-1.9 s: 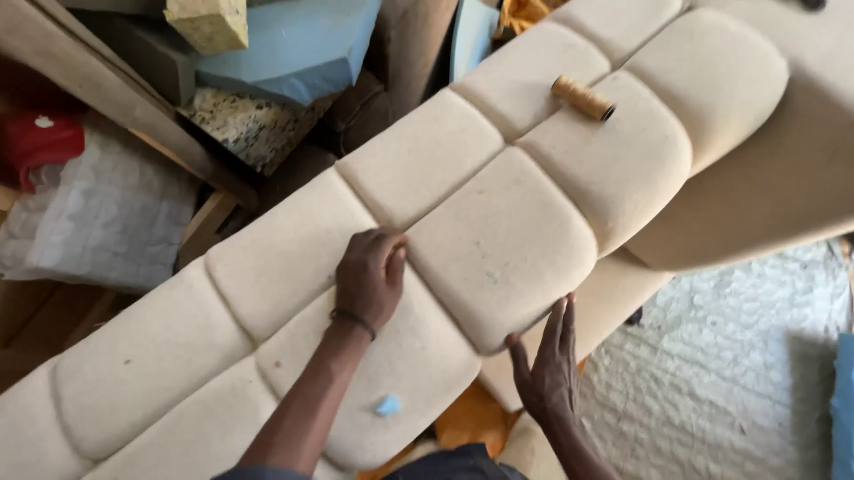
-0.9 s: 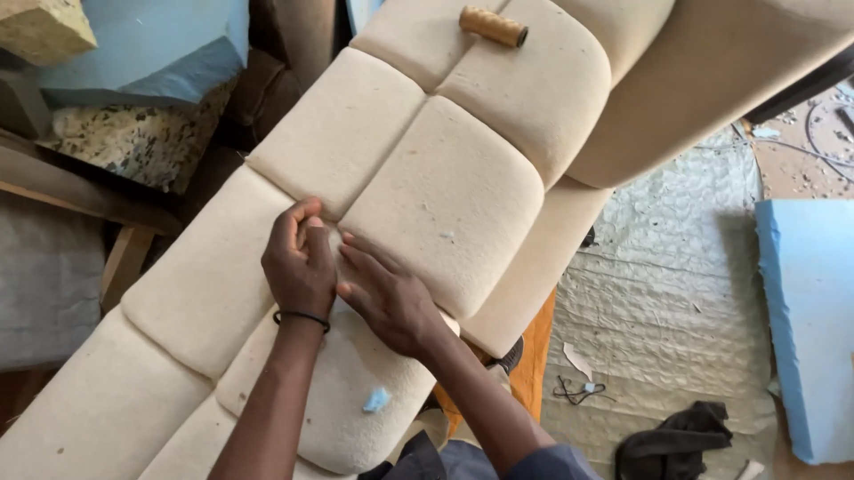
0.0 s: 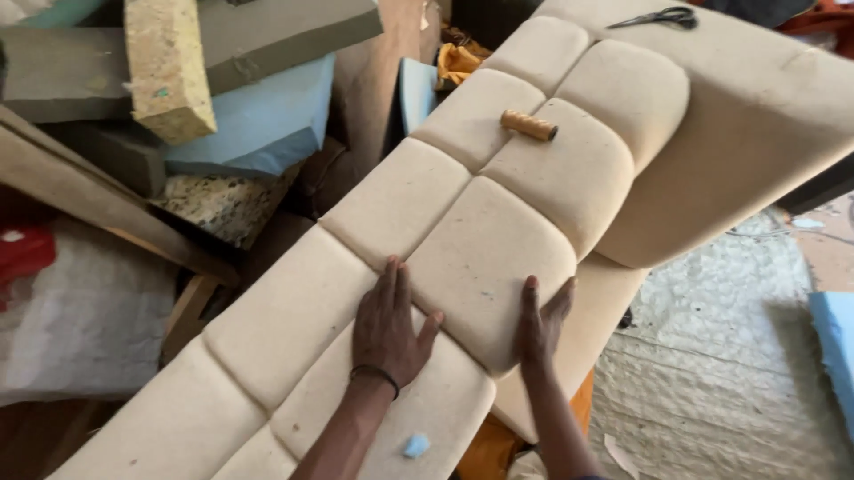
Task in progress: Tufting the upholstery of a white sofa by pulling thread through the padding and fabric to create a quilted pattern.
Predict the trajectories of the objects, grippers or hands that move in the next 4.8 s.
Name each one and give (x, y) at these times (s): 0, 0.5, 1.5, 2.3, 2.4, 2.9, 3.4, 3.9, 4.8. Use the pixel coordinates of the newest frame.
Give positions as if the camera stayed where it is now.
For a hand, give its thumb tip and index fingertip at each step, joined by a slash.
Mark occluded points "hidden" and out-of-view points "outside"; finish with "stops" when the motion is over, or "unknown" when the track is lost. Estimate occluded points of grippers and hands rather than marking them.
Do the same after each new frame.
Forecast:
left hand: (438, 318)/(399, 270) (407, 326)/(389, 291) (301, 394)/(288, 377) (298, 366)/(271, 290) (299, 363)/(273, 289) (326, 363)/(281, 285) (308, 384)/(266, 298) (280, 406)/(236, 326) (284, 415)/(237, 324)
right hand: (524, 279)/(571, 280) (434, 329)/(429, 292) (363, 400)/(381, 337) (342, 351)/(372, 308) (346, 343)/(369, 305) (337, 342)/(368, 291) (339, 346)/(375, 297) (358, 336)/(372, 293) (380, 286)/(387, 204)

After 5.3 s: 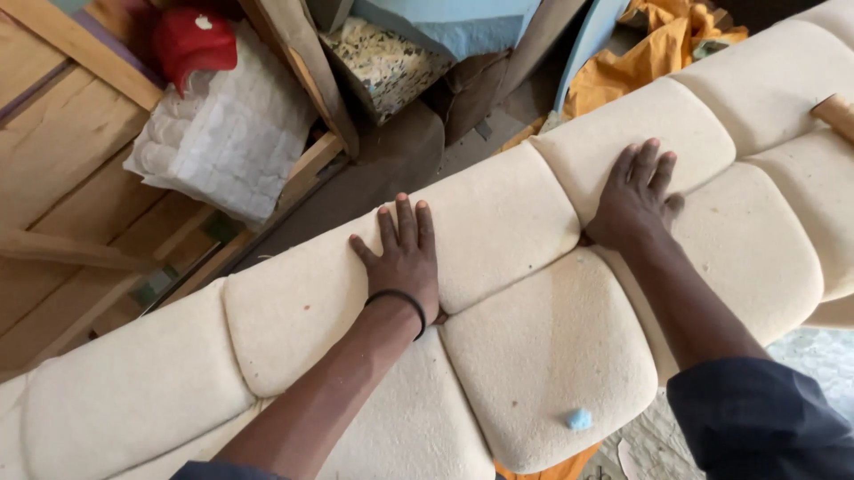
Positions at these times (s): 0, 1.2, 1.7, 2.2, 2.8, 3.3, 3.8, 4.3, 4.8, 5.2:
small blue foam scrap: (578, 420) hidden hidden hidden hidden (484, 335) (461, 294) (461, 306) stops
left hand: (427, 322)/(419, 215) (473, 161)/(471, 159) (493, 192)/(492, 147) (512, 218)/(519, 161) (516, 221)/(519, 160) (525, 233)/(517, 163) (487, 143)/(478, 163) (531, 238)/(554, 200) (551, 249)/(555, 200) (554, 250)/(556, 200)
right hand: (580, 243)/(632, 156) (536, 417)/(643, 411) (520, 398)/(646, 408) (499, 343)/(627, 326) (476, 262)/(585, 240) (444, 337)/(548, 312) (423, 293)/(528, 253) (438, 292)/(524, 256) (551, 390)/(644, 400) (522, 314)/(617, 319)

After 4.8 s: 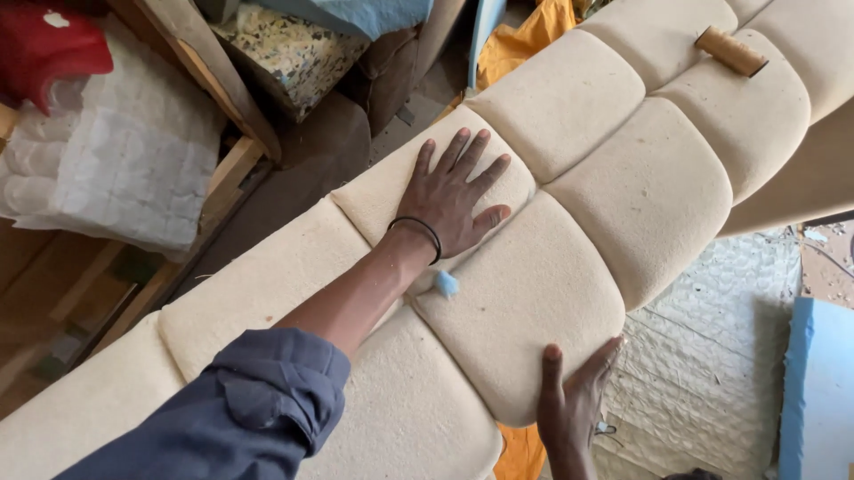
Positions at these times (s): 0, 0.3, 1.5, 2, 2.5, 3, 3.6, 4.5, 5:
small blue foam scrap: (446, 283) (446, 283) (446, 283) (442, 295) (441, 291) (441, 291) (427, 287) hidden hidden
left hand: (513, 210)/(504, 162) (516, 209)/(506, 161) (496, 195)/(503, 155) (404, 308)/(419, 290) (395, 350)/(409, 321) (408, 345)/(411, 324) (412, 343)/(409, 322) (392, 347)/(394, 310) (380, 335)/(382, 286)
right hand: (540, 345)/(619, 333) (498, 279)/(583, 264) (409, 281)/(479, 234) (457, 368)/(499, 310) (419, 429)/(449, 369) (463, 373)/(444, 338) (425, 303)/(440, 290) (434, 412)/(442, 364) (379, 355)/(397, 314)

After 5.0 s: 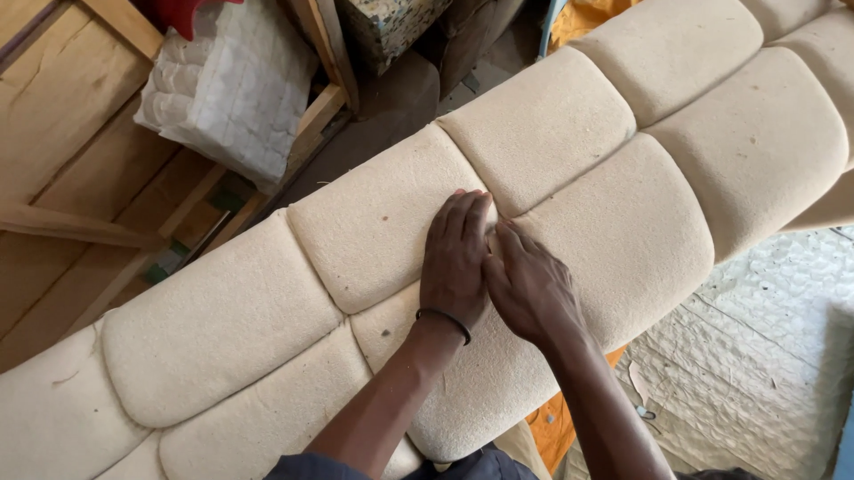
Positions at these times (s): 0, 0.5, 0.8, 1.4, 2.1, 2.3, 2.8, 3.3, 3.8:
left hand: (477, 244)/(486, 196) (480, 241)/(484, 197) (493, 243)/(490, 222) (351, 334)/(361, 310) (335, 361)/(327, 339) (345, 355)/(328, 339) (347, 356)/(333, 339) (420, 400)/(373, 339) (410, 378)/(392, 331)
right hand: (481, 254)/(492, 229) (484, 249)/(496, 227) (486, 270)/(509, 231) (508, 343)/(522, 297) (454, 396)/(461, 393) (459, 378)/(461, 347) (444, 366)/(454, 371) (595, 395)/(603, 411) (411, 382)/(411, 333)

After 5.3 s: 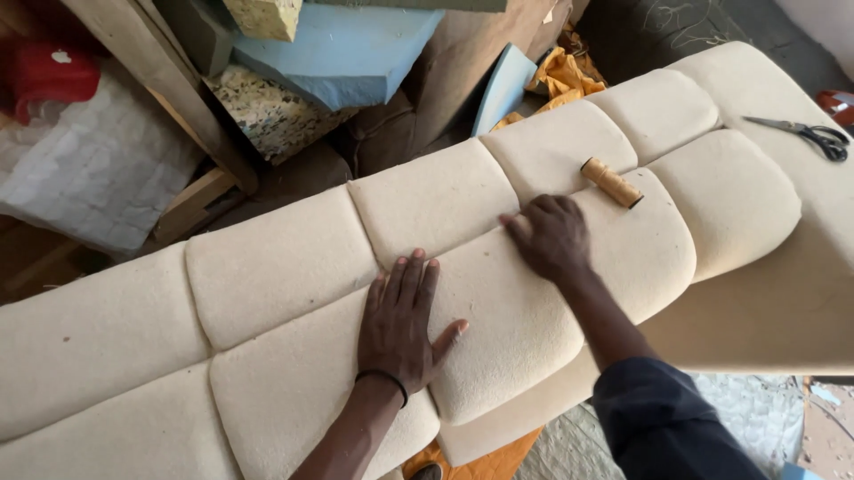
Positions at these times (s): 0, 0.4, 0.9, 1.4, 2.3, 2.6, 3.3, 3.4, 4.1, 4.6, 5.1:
spool of golden thread: (611, 183) (611, 183) (611, 183) (611, 183) (611, 183) (611, 183) (611, 183) (603, 185) (642, 185) (669, 185) (669, 185)
left hand: (465, 324)/(431, 264) (462, 320)/(432, 264) (560, 277)/(562, 251) (568, 277)/(553, 257) (578, 250)/(550, 247) (594, 240)/(551, 232) (586, 247)/(563, 207) (590, 243)/(558, 206) (589, 236)/(555, 206) (562, 242)/(548, 213) (568, 238)/(554, 214)
right hand: (504, 214)/(524, 216) (488, 244)/(517, 214) (544, 299)/(573, 282) (555, 284)/(569, 281) (561, 316)/(579, 301) (663, 279)/(681, 260) (607, 284)/(617, 250) (630, 204)/(658, 172) (613, 188)/(626, 179) (554, 203)/(554, 212) (564, 219)/(563, 195)

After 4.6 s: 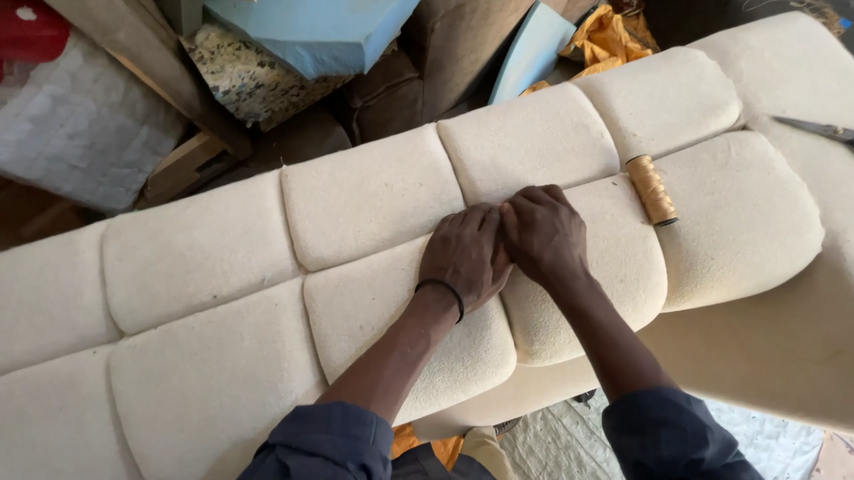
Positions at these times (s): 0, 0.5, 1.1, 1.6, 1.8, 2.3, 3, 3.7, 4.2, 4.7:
left hand: (507, 250)/(500, 215) (510, 249)/(502, 218) (517, 250)/(500, 219) (515, 245)/(498, 218) (513, 241)/(500, 218) (497, 236)/(502, 220) stops
right hand: (501, 207)/(507, 215) (510, 226)/(514, 197) (522, 258)/(559, 218) (512, 284)/(556, 248) (503, 295)/(521, 253) (503, 297)/(501, 258) (512, 322)/(585, 272) (498, 294)/(573, 236) (494, 282)/(547, 213) (490, 247)/(516, 212)

